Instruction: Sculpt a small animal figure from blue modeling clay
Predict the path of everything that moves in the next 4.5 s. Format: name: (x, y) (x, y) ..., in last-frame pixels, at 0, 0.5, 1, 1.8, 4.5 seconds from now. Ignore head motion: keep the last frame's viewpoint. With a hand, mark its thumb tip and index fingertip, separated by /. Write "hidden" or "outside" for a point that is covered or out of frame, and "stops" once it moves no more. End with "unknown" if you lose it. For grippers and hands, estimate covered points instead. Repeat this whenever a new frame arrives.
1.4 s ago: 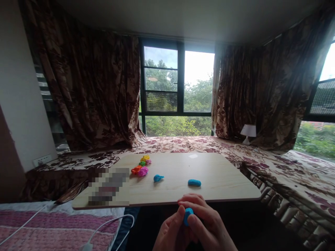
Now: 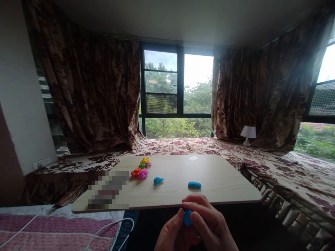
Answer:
rounded lump of blue modeling clay: (188, 217) (187, 219) (185, 223) (185, 223) hidden
left hand: (183, 209)/(195, 209) (183, 209)/(195, 217) (181, 208)/(193, 229) (180, 207)/(188, 240) unknown
right hand: (195, 216)/(183, 207) (194, 217)/(181, 211) (189, 222)/(180, 214) (191, 219)/(181, 215) (157, 227)/(154, 198)

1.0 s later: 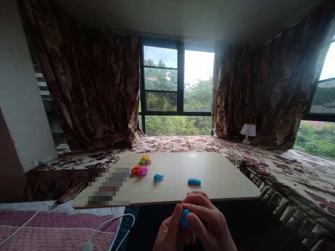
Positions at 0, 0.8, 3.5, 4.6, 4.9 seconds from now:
rounded lump of blue modeling clay: (185, 218) (184, 218) hidden (183, 211) (186, 213)
left hand: (180, 204)/(192, 224) (180, 203)/(188, 234) unknown
right hand: (189, 217)/(179, 210) (191, 215)/(180, 211) (157, 223)/(153, 194) (185, 223)/(180, 204) (185, 223)/(180, 205)

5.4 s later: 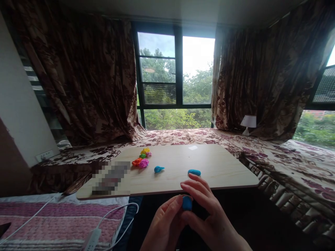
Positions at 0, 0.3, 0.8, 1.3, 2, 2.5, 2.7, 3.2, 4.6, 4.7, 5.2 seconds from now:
left hand: (184, 196)/(190, 197) (185, 198)/(191, 194) (185, 199)/(190, 193) (188, 202)/(188, 192) (186, 199)/(188, 192) (188, 204)/(187, 195) (190, 206)/(187, 196) stops
right hand: (186, 214)/(181, 190) (188, 213)/(182, 191) (191, 208)/(185, 194) (192, 209)/(186, 192) (191, 209)/(186, 194) (194, 208)/(189, 195) (194, 208)/(189, 197) (194, 201)/(190, 202) (200, 200)/(194, 193) (198, 200)/(193, 190) (200, 198)/(195, 188)

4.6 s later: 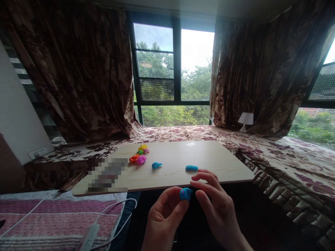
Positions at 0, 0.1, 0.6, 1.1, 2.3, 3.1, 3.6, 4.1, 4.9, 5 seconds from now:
left hand: (189, 200)/(184, 191) (189, 200)/(184, 191) (188, 199)/(182, 192) (188, 200)/(183, 189) (184, 197)/(182, 186) (182, 200)/(185, 191) (177, 197)/(178, 192) (176, 197)/(179, 187) (176, 195)/(178, 191) (177, 195)/(177, 187)
right hand: (197, 195)/(191, 188) (195, 195)/(190, 185) (197, 193)/(191, 184) (188, 194)/(181, 190) (190, 203)/(185, 189) (189, 205)/(185, 195) (185, 197)/(185, 193) stops

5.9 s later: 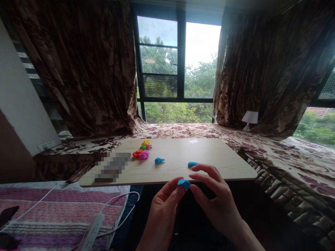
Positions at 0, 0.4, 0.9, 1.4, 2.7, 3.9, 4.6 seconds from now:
rounded lump of blue modeling clay: (184, 184) (184, 184) (184, 184) (185, 185) (184, 187) (189, 185) (191, 185)
left hand: (183, 185)/(182, 177) (184, 187)/(184, 178) (185, 187)/(183, 179) (186, 188)/(184, 181) (188, 190)/(185, 181) (185, 186)/(191, 182) (180, 188)/(186, 178)
right hand: (195, 188)/(191, 179) (191, 187)/(187, 181) (192, 186)/(189, 176) (196, 185)/(192, 179) (191, 185)/(184, 184) (193, 194)/(188, 182) (194, 195)/(190, 183)

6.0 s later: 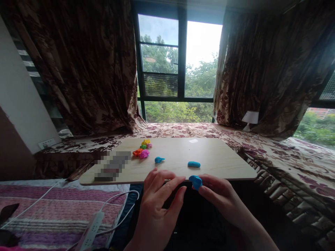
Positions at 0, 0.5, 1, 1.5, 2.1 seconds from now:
rounded lump of blue modeling clay: (196, 182) (189, 185) (188, 187) (187, 187) (192, 182)
left hand: (183, 189)/(189, 179) (185, 185)/(187, 200) (186, 186)/(189, 203) (188, 187)/(190, 206) (186, 187)/(189, 186)
right hand: (199, 189)/(192, 182) (193, 194)/(188, 186) (191, 196)/(185, 191) (191, 195)/(184, 188) (196, 189)/(190, 182)

